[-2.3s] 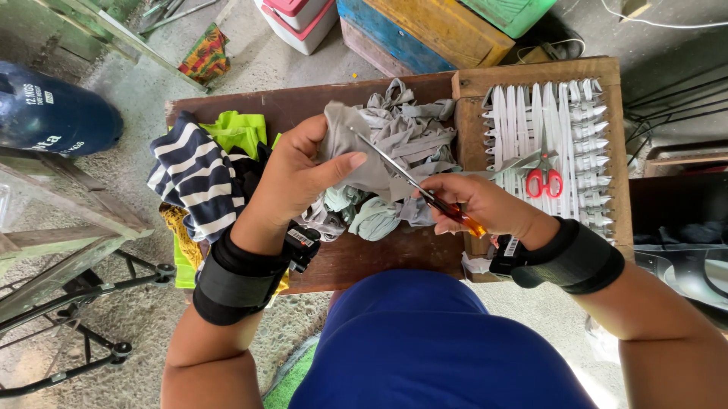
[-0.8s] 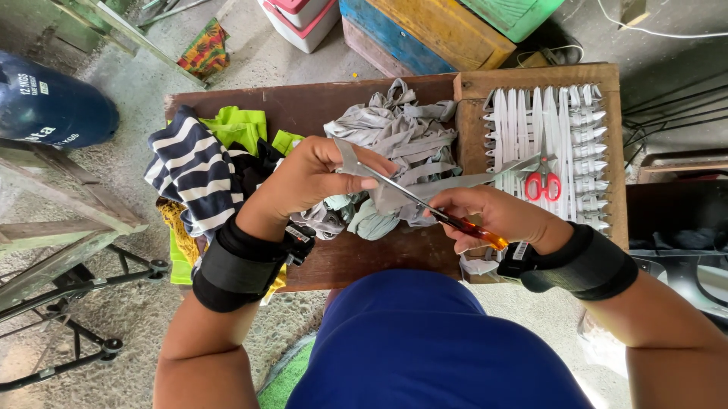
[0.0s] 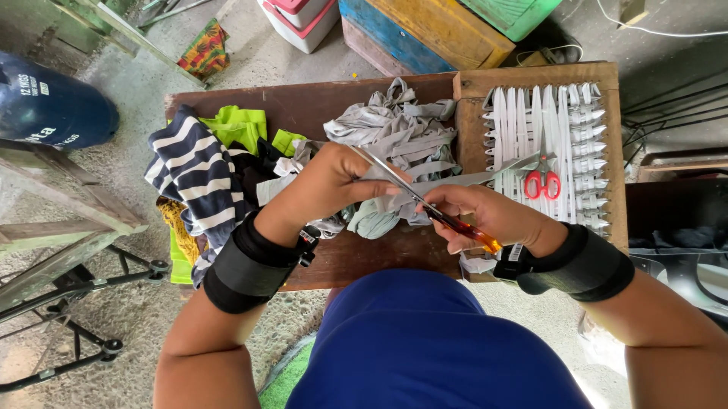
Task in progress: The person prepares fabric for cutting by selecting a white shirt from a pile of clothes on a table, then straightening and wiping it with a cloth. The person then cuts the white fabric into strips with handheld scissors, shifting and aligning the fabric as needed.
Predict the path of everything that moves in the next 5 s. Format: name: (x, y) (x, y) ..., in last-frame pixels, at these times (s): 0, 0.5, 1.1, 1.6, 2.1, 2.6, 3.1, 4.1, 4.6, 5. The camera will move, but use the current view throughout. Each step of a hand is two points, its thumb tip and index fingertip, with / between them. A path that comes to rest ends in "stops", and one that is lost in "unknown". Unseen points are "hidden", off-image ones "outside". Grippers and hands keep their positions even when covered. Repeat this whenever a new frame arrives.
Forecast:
orange-handled scissors: (425, 204) (493, 140) (560, 186) (544, 171) stops
long grey fabric strip: (404, 195) (398, 194) (393, 196) (421, 192) (407, 193) (433, 182) (427, 196) (384, 183) (371, 181) (399, 161)
small grey fabric scrap: hidden hidden hidden (409, 157) (318, 188) (331, 239) stops
left hand: (390, 194)/(377, 195) (345, 171)/(352, 161) (314, 196)/(318, 184) (387, 184)/(397, 154) (322, 203)/(323, 197) (313, 218)/(315, 208) (314, 194)/(311, 172) (354, 204)/(363, 187) (293, 210)/(296, 189) (298, 213)/(287, 184)
right hand: (444, 250)/(420, 209) (487, 188)/(488, 152) (559, 219)/(575, 190) (417, 219)/(400, 154) (415, 209)/(414, 203) (437, 187)/(437, 180) (435, 180)/(413, 179) (399, 197)/(384, 178) (445, 193)/(446, 183) (475, 170)/(471, 162)

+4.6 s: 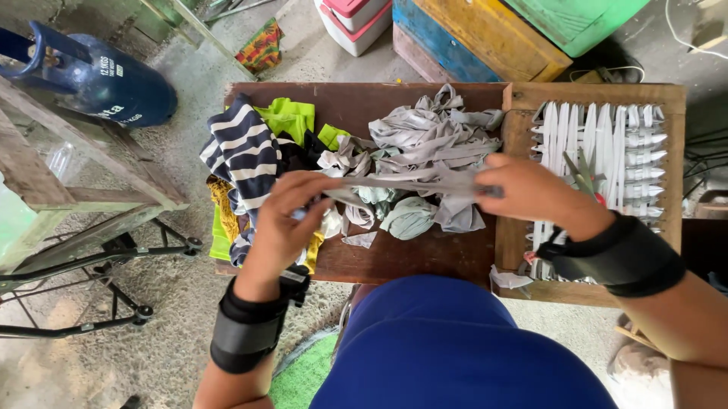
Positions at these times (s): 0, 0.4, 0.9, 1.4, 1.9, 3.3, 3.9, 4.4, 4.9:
long grey fabric strip: (409, 184) (441, 166) (437, 221) (454, 173) (461, 215) (465, 182) (453, 170) (466, 157) (465, 203)
left hand: (332, 203)/(338, 183) (335, 208)/(329, 178) (400, 234)/(394, 238) (229, 196)/(248, 201) (453, 237)/(464, 194) (441, 181)/(434, 199) (439, 182)/(445, 170) (450, 201)/(454, 181) (438, 210)/(436, 222)
right hand: (482, 205)/(483, 194) (519, 183)/(514, 174) (468, 230)/(472, 217) (650, 175)/(644, 163) (478, 230)/(465, 213) (500, 196)/(491, 200) (486, 192)/(473, 174) (497, 165)/(492, 171) (490, 203)/(490, 206)

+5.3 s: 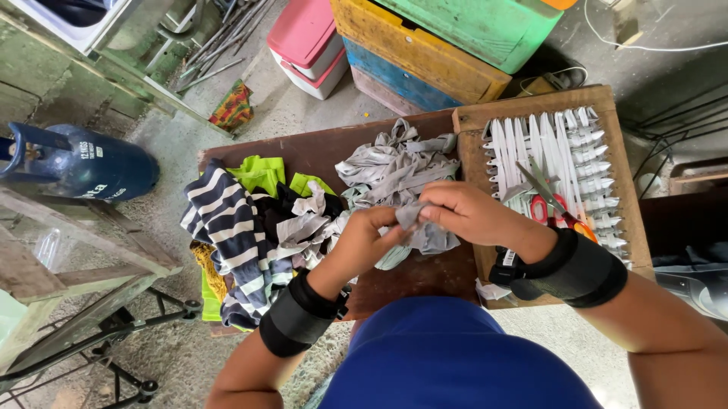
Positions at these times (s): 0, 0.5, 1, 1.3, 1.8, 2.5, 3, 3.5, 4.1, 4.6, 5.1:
long grey fabric strip: (411, 216) (408, 193) (404, 197) (414, 200) (404, 208) (401, 204) (410, 204) (419, 210) (415, 211) (420, 210) (414, 199)
left hand: (407, 230)/(412, 217) (407, 208)/(405, 191) (406, 209)/(408, 203) (398, 221)/(406, 207) (393, 213)/(392, 205) (393, 207)/(389, 201) (391, 234)/(411, 223) (409, 238)/(420, 227) (410, 227)/(408, 202) (413, 213)/(412, 205) (408, 204)/(403, 199)
right hand: (425, 210)/(428, 213) (410, 207)/(396, 202) (418, 206)/(416, 218) (417, 190)/(418, 197) (419, 208)/(413, 199) (409, 222)/(412, 213) (423, 222)/(418, 224) (426, 234)/(416, 223) (419, 221)/(421, 221) (425, 213)/(434, 207) (415, 205)/(419, 202)

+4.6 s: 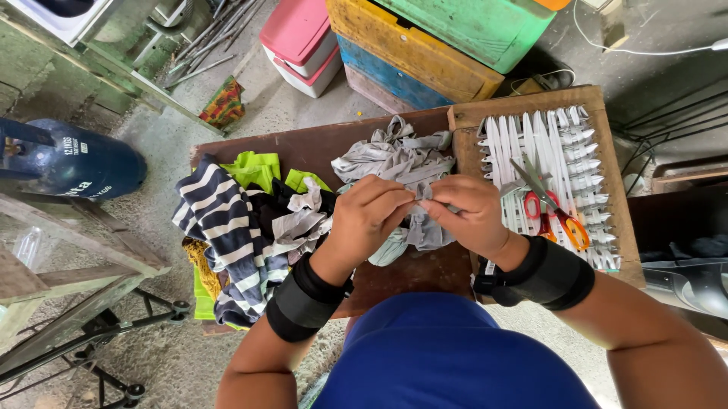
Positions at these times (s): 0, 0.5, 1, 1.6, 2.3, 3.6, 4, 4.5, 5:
long grey fabric strip: (419, 202) (413, 191) (416, 187) (427, 190) (433, 201) (435, 211) (414, 225) (417, 220) (427, 232)
left hand: (412, 205)/(411, 196) (408, 195)/(404, 189) (410, 185)/(409, 173) (411, 192)/(414, 179) (410, 195)/(414, 184) (397, 234)/(387, 231) (401, 232)/(391, 229) (387, 232)/(372, 216) (370, 236)/(347, 239)
right hand: (424, 206)/(432, 200) (414, 197)/(418, 194) (422, 186)/(425, 175) (438, 191)/(432, 184) (454, 200)/(444, 194) (472, 219)/(473, 212) (427, 228)/(437, 215) (450, 233)/(448, 207) (484, 243)/(485, 228)

